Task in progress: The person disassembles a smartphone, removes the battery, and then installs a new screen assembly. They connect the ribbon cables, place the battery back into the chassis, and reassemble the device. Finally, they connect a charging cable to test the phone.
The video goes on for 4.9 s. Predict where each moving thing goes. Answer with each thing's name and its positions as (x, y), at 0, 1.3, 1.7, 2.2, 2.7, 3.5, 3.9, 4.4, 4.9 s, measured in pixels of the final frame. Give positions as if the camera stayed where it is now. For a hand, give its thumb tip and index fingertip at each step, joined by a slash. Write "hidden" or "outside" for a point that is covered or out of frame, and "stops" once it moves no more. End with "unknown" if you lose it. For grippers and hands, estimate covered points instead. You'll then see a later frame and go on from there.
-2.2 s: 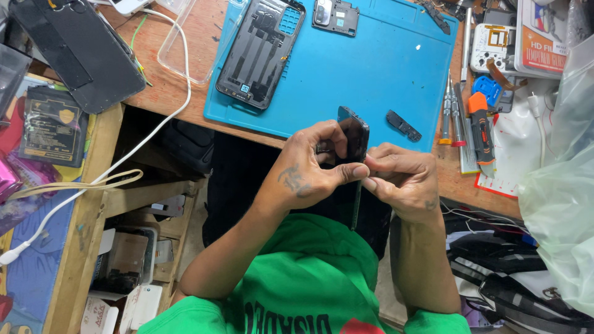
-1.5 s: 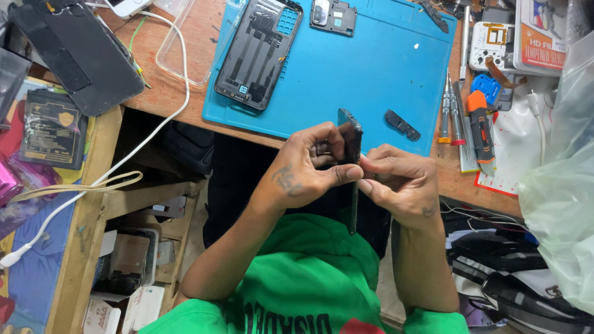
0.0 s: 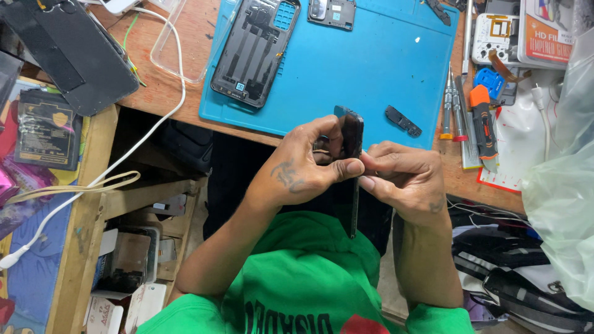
black smartphone: (353, 161) (352, 159) (352, 159) (359, 160) (374, 159) (366, 152) stops
left hand: (364, 168)/(337, 157) (365, 175)/(333, 158) (367, 176)/(335, 157) (379, 178)/(345, 151) (394, 179)/(360, 147) (386, 169)/(352, 147) (385, 168)/(349, 148) (383, 169)/(347, 148) (374, 166)/(350, 150)
right hand: (365, 181)/(363, 161) (365, 183)/(364, 163) (366, 182)/(365, 162) (382, 183)/(384, 165) (397, 181)/(400, 165) (395, 174)/(392, 152) (393, 175)/(390, 153) (385, 174)/(388, 154) (382, 171)/(381, 149)

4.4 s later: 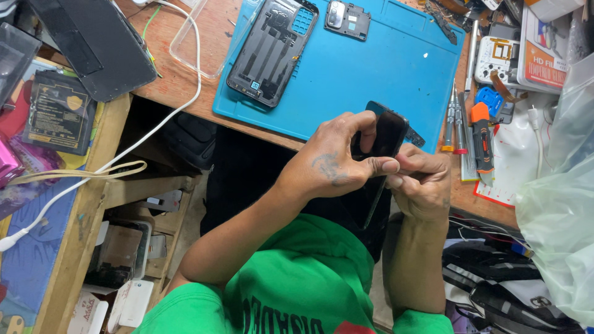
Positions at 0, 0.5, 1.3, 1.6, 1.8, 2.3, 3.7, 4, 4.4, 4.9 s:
black smartphone: (377, 155) (379, 154) (403, 131) (393, 137) (383, 137) (383, 102) (408, 118) (419, 119) (417, 115) (417, 112)
white charging cable: hidden hidden hidden hidden hidden hidden (434, 216) (437, 195) (427, 192) (423, 192)
left hand: (399, 172)/(365, 150) (392, 167)/(367, 151) (389, 136)/(365, 106) (395, 172)/(397, 158) (393, 169)/(389, 163) (386, 138)/(384, 127) (414, 136)/(412, 126) (428, 147)/(421, 134) (428, 150)/(419, 134) (430, 152)/(420, 132)
right hand: (397, 178)/(402, 158) (396, 174)/(396, 153) (397, 167)/(401, 149) (392, 178)/(399, 157) (396, 205)/(400, 188) (425, 206)/(434, 192) (438, 223)/(439, 211) (432, 203)/(441, 192) (427, 199)/(429, 196) (425, 198)/(424, 196)

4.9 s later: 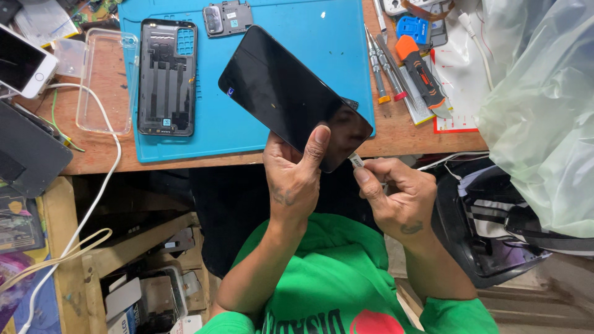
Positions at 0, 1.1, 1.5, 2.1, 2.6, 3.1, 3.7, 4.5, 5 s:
black smartphone: (295, 97) (288, 101) (291, 100) (289, 101) (278, 100) (287, 72) (289, 73) (294, 76) (292, 78)
white charging cable: (358, 163) (355, 161) (356, 161) (354, 157) (355, 154) (353, 145) (352, 147) (356, 151) (358, 153)
left hand: (323, 129)/(314, 112) (324, 135)/(310, 117) (328, 135)/(313, 115) (323, 132)/(310, 116) (311, 125)/(302, 115) (316, 107)/(310, 100) (317, 109)/(312, 100) stops
right hand: (361, 169)/(362, 167) (354, 165)/(359, 166) (355, 165)/(360, 167) (353, 163)/(356, 157) (342, 164)/(355, 139) (358, 158)/(369, 135) (361, 152)/(371, 133) (369, 142)/(372, 131) (362, 122)/(363, 103)

